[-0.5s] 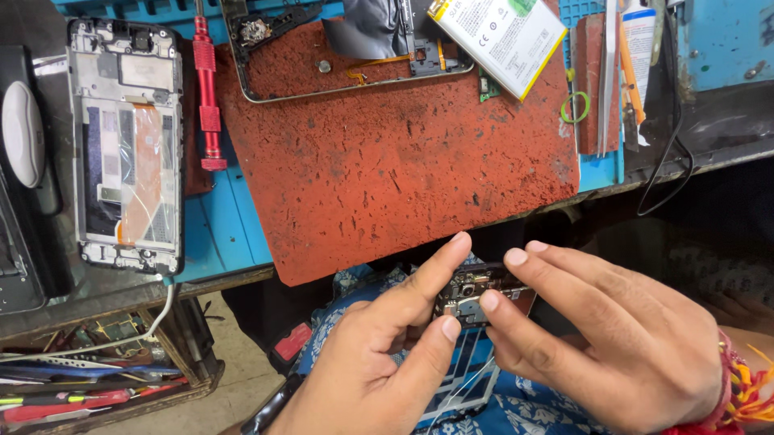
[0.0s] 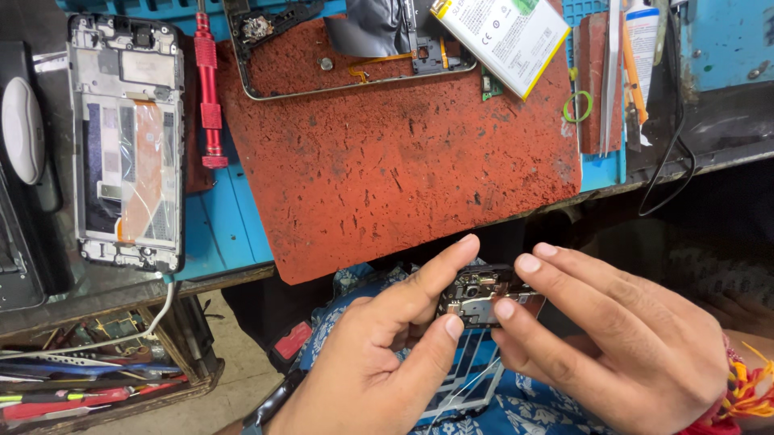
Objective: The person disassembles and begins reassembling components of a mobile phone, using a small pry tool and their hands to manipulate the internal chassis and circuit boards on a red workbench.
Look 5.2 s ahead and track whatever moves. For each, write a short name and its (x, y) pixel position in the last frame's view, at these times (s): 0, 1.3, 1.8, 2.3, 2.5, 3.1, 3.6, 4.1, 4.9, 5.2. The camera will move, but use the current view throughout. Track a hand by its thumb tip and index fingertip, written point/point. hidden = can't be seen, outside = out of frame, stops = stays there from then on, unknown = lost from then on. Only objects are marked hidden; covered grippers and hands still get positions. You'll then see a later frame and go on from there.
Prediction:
phone chassis with circuit board: (474, 338) (477, 347) (479, 344) (463, 337) (463, 338) (461, 338) (463, 340) (477, 362) (467, 347) (466, 341)
left hand: (454, 332)/(467, 246) (447, 337)/(456, 265) (456, 339)/(464, 275) (444, 323)/(448, 257) (445, 323)/(448, 256) (443, 327)/(449, 265) (443, 333)/(447, 272) (454, 354)/(461, 296) (447, 335)/(447, 270) (444, 323)/(430, 247)
right hand: (499, 331)/(503, 298) (545, 323)/(529, 266) (534, 325)/(527, 280) (499, 319)/(522, 282) (498, 313)/(519, 281) (493, 312)/(507, 293) (497, 321)/(523, 313) (542, 324)/(556, 279) (526, 326)/(503, 283) (519, 315)/(504, 276)

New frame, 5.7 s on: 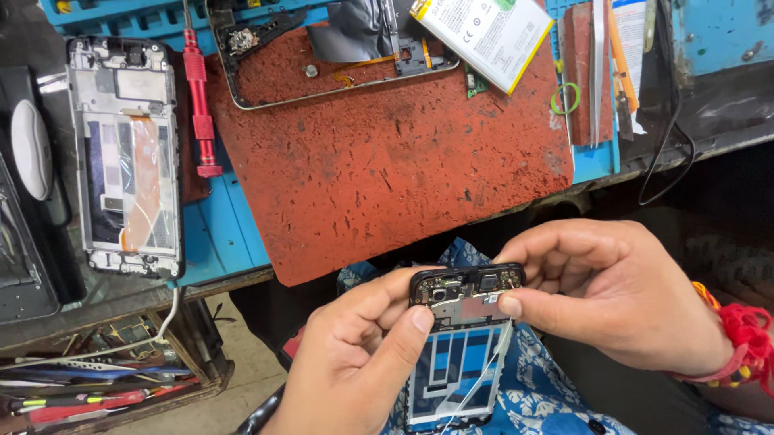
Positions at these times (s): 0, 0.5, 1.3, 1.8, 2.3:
left hand: (426, 315)/(443, 276) (426, 327)/(446, 277) (422, 325)/(445, 283) (424, 319)/(442, 269) (426, 336)/(442, 268)
right hand: (513, 305)/(501, 273) (515, 303)/(504, 270) (517, 319)/(504, 258) (484, 328)/(483, 269) (485, 329)/(487, 282)

